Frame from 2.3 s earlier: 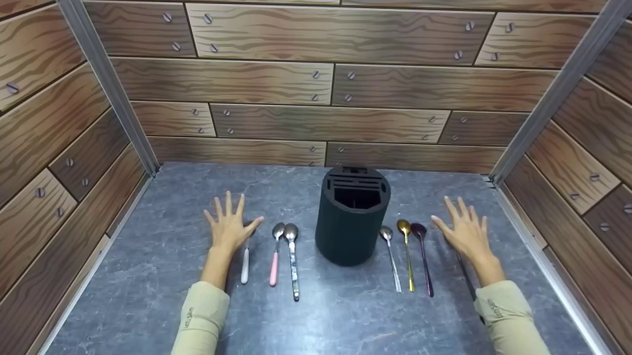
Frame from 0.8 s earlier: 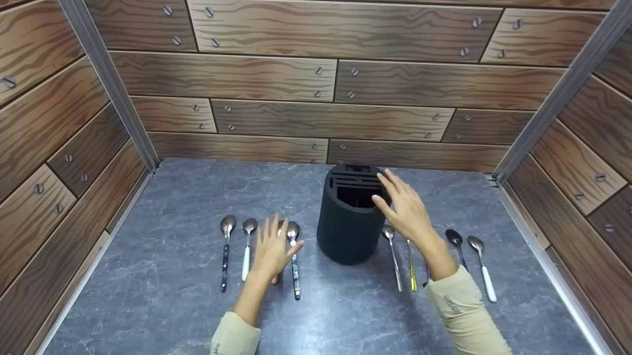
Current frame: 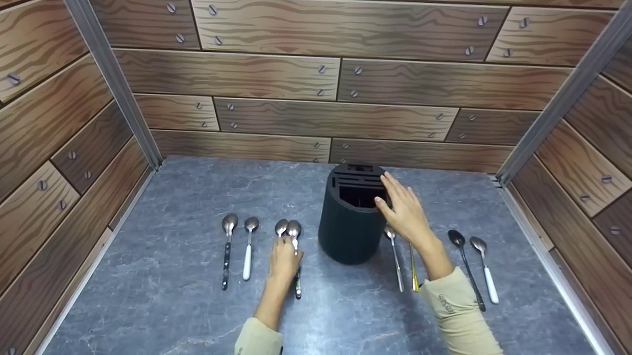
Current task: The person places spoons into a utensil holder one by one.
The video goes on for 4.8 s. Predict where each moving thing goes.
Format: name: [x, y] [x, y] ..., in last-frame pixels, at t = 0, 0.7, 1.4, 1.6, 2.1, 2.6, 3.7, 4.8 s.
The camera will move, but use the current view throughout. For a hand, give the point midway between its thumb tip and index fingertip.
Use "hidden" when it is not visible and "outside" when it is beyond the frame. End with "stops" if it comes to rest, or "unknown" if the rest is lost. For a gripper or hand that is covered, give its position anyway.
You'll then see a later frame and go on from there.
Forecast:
spoon with blue patterned handle: [296, 257] [296, 256] [295, 256] [295, 257] [298, 248] [300, 240] [306, 220] [307, 209]
left hand: [306, 250] [301, 252] [305, 254] [305, 255] [307, 250] [308, 245] [316, 228] [318, 219]

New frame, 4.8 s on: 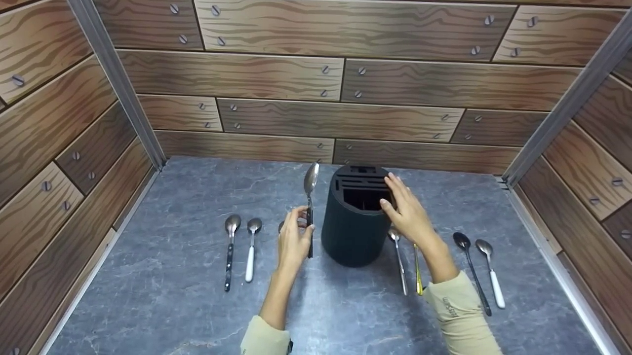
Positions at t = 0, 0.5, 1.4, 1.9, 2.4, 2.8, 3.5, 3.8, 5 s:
spoon with blue patterned handle: [310, 211] [316, 201] [326, 186] [344, 180] [355, 191] [352, 195] hidden hidden hidden
left hand: [321, 221] [326, 211] [339, 193] [355, 184] [364, 191] [362, 198] [339, 207] [323, 219] [292, 247]

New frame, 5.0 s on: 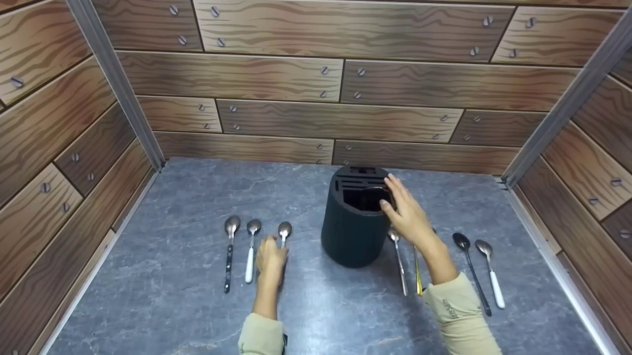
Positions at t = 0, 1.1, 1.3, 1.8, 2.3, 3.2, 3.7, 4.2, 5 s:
spoon with pink handle: [282, 252] [282, 253] [284, 253] [288, 248] [291, 240] [299, 226] [303, 218] [307, 213] [313, 202]
left hand: [292, 248] [290, 256] [293, 256] [298, 251] [301, 245] [309, 231] [313, 225] [317, 221] [323, 212]

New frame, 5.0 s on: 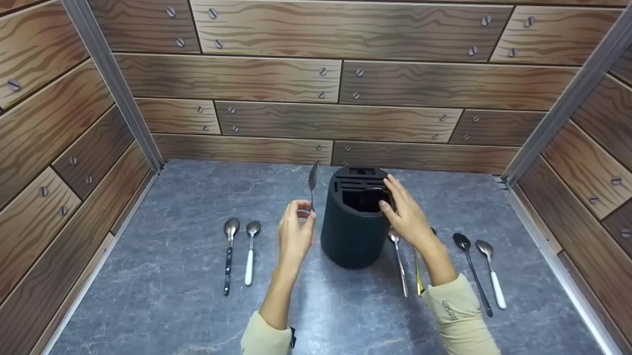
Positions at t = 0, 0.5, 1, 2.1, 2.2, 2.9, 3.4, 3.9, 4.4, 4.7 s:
spoon with pink handle: [312, 204] [318, 197] [329, 182] [348, 195] [348, 202] [366, 206] stops
left hand: [322, 213] [329, 206] [339, 191] [357, 197] [355, 200] [323, 217] [305, 227] [289, 237] [272, 243] [263, 249]

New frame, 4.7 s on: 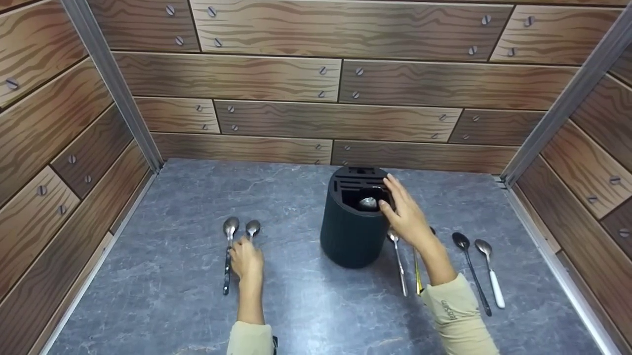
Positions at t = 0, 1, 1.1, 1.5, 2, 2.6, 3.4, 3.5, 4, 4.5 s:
spoon with white handle: [250, 251] [251, 250] [252, 247] [254, 240] [260, 234] [273, 227] [282, 219] [283, 218] [290, 213] [299, 207]
left hand: [263, 249] [264, 256] [264, 255] [265, 248] [271, 243] [283, 238] [292, 229] [294, 228] [301, 223] [310, 216]

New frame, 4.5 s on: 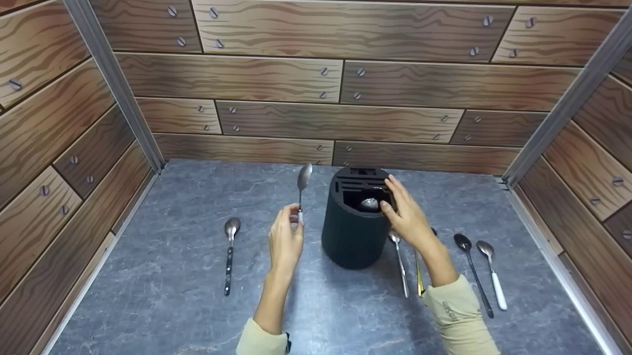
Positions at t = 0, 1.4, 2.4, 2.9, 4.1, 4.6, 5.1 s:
spoon with white handle: [300, 208] [326, 182] [345, 183] [355, 197] stops
left hand: [311, 217] [336, 191] [354, 191] [338, 207] [294, 226] [273, 231] [251, 244]

